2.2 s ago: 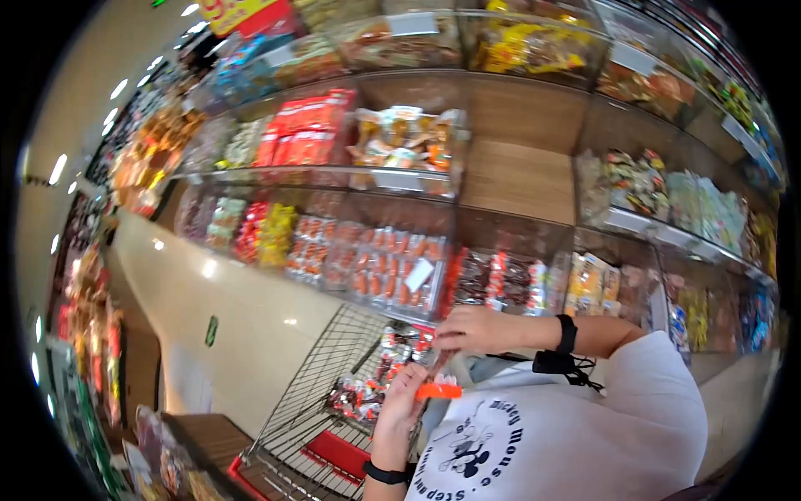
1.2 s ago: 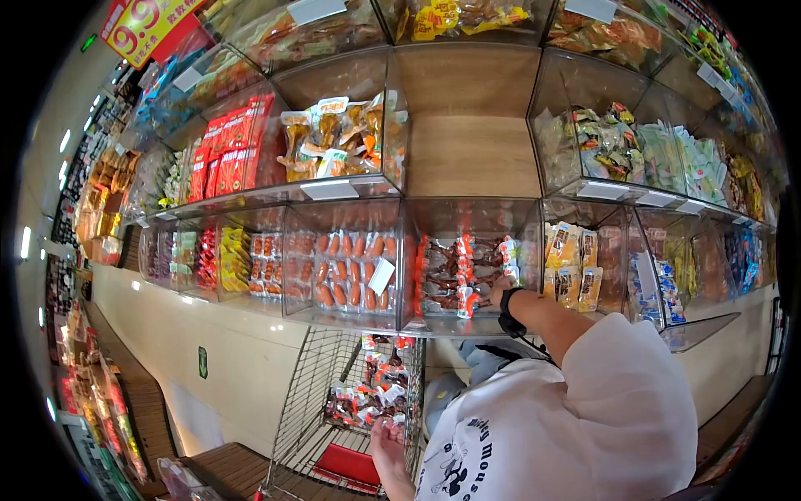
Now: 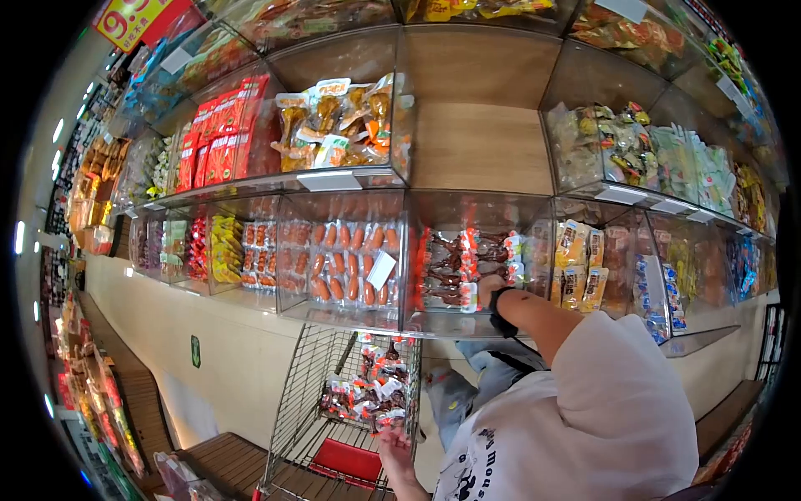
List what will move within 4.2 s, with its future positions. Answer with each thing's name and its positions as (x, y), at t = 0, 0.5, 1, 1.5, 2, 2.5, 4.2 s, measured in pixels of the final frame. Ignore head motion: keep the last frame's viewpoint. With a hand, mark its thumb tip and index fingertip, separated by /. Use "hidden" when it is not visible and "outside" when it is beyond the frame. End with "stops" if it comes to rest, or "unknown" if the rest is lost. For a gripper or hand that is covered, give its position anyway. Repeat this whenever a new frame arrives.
left hand: (384, 437)/(389, 428) (388, 452)/(391, 444) (388, 480)/(387, 478) (392, 490)/(388, 485) (391, 488)/(389, 483) (393, 486)/(387, 481) (378, 453)/(366, 448)

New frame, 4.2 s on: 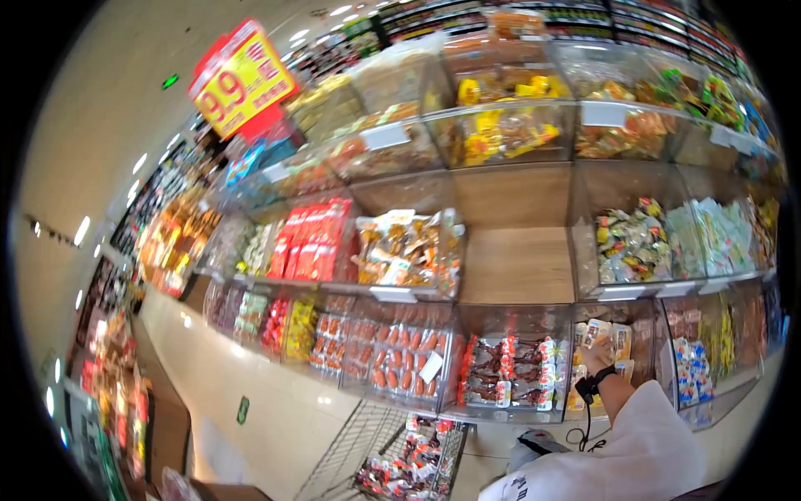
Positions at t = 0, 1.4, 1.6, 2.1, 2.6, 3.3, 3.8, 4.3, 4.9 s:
dark meat snack packet with white and orange ends: hidden hidden hidden (398, 465) (353, 476) outside outside outside outside
left hand: outside/(387, 500) outside outside outside outside unknown
right hand: (584, 349)/(612, 338) (435, 455)/(425, 444) (402, 500)/(395, 497) (399, 466)/(401, 465) (354, 478)/(354, 478) outside outside outside outside

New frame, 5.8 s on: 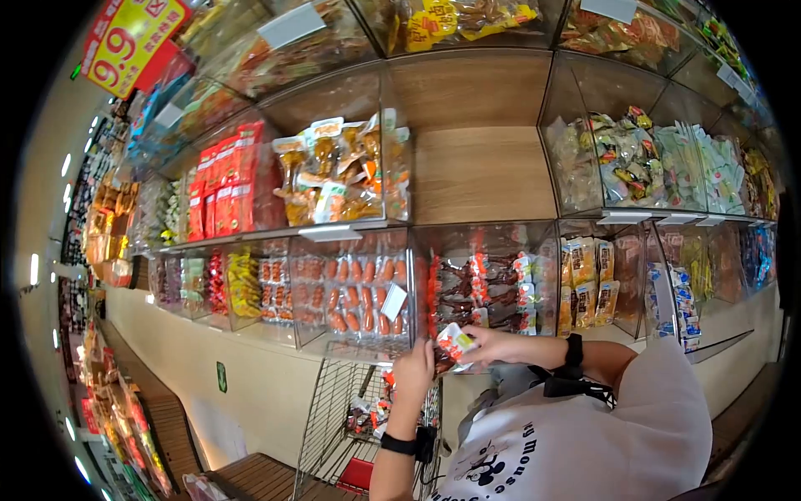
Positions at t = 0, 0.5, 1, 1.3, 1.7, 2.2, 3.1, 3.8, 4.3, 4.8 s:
dark meat snack packet with white and orange ends: (448, 348) (472, 287) (472, 273) hidden hidden hidden hidden hidden hidden hidden
dark meat snack packet with white and orange ends: hidden hidden hidden hidden (363, 395) (366, 407) (352, 489) (508, 276) (505, 267) (502, 269)
left hand: (430, 343)/(424, 349) (439, 334)/(433, 316) (391, 434)/(384, 425) (381, 449)/(376, 443) (380, 432)/(381, 432) (375, 438)/(376, 433) (360, 492)/(344, 470) (431, 368)/(443, 358) (396, 421)/(404, 410) (387, 425)/(395, 415)
right hand: (460, 360)/(453, 341) (473, 273)/(477, 269) (472, 279)/(488, 270) (455, 290)/(462, 280) (373, 397)/(367, 389) (378, 406)/(376, 405) (355, 444)/(327, 444) (517, 269)/(520, 269) (501, 273)/(498, 252) (501, 277)/(488, 262)

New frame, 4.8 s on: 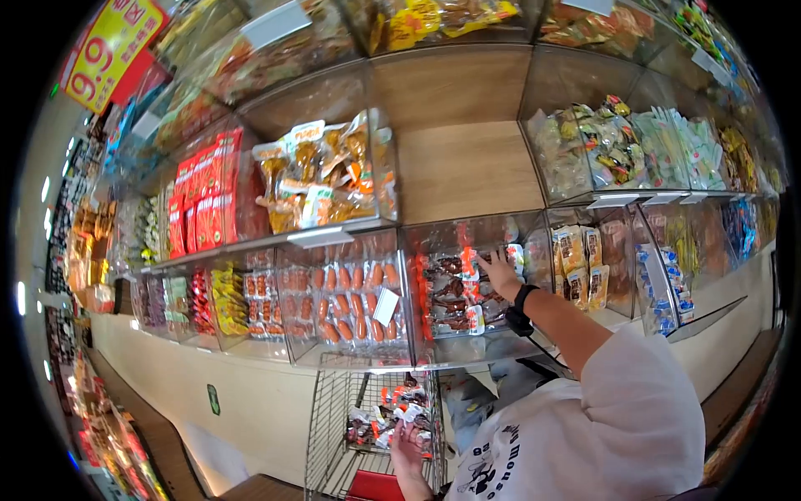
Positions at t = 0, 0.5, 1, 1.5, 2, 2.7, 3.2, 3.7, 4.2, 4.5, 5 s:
dark meat snack packet with white and orange ends: (389, 363) (389, 363) (388, 362) (363, 432) (387, 498) (498, 381) (485, 301) (465, 286) hidden hidden hidden
left hand: (394, 432)/(400, 422) (393, 440)/(394, 439) (395, 442)/(396, 439) (361, 433)/(363, 427) (387, 495)/(392, 478) (474, 404)/(472, 388) (467, 374)/(463, 350) (425, 460)/(411, 452) (398, 459)/(392, 455) (391, 449)/(389, 447) (402, 452)/(399, 448)
right hand: (493, 271)/(478, 257) (384, 407)/(372, 401) (393, 367)/(388, 355) (371, 440)/(371, 428) (355, 482)/(358, 477) (520, 359)/(502, 365) (475, 294)/(472, 292) (467, 287)/(474, 278) (427, 347)/(421, 337) (375, 428)/(372, 422) (366, 416)/(369, 416)

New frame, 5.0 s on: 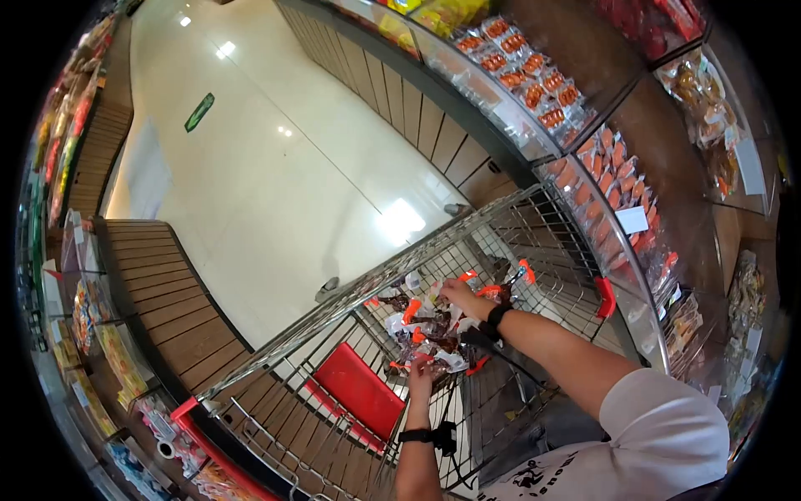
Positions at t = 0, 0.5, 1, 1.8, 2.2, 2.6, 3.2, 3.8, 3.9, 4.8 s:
dark meat snack packet with white and orange ends: (437, 298) (551, 378) hidden hidden (713, 395) (697, 336) (667, 300) (677, 285) stops
left hand: (428, 365)/(425, 356) (531, 380)/(528, 348) unknown
right hand: (439, 289)/(440, 292) (576, 354)/(567, 358) unknown

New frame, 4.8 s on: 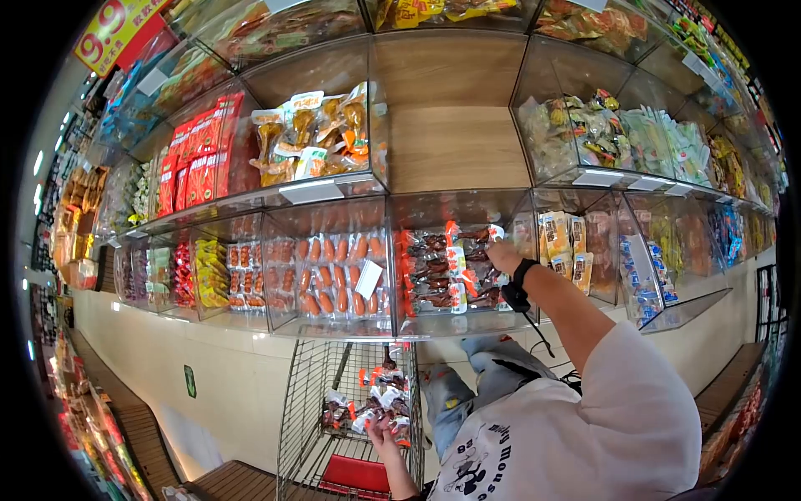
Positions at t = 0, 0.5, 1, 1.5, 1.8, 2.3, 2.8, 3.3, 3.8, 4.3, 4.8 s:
dark meat snack packet with white and orange ends: hidden (481, 259) (475, 324) (439, 319) (441, 293) (435, 247) (433, 245) (435, 247) (442, 260) hidden hidden
left hand: (384, 425)/(375, 418) (409, 375)/(397, 358) (499, 334)/(477, 316) (468, 319)/(450, 311) (464, 297)/(455, 286) (451, 265)/(450, 253) (438, 259)/(437, 246) (440, 267)/(444, 255) (436, 274)/(431, 262) (370, 436)/(366, 432) (366, 442)/(366, 439)
right hand: (494, 257)/(494, 255) (495, 265)/(491, 259) (484, 316)/(483, 312) (457, 265)/(462, 267) (508, 241)/(517, 237) (513, 260)/(519, 259) (506, 261)/(507, 260) (475, 269)/(456, 252) (481, 273)/(466, 255) (404, 404)/(392, 401) (367, 380)/(364, 378)

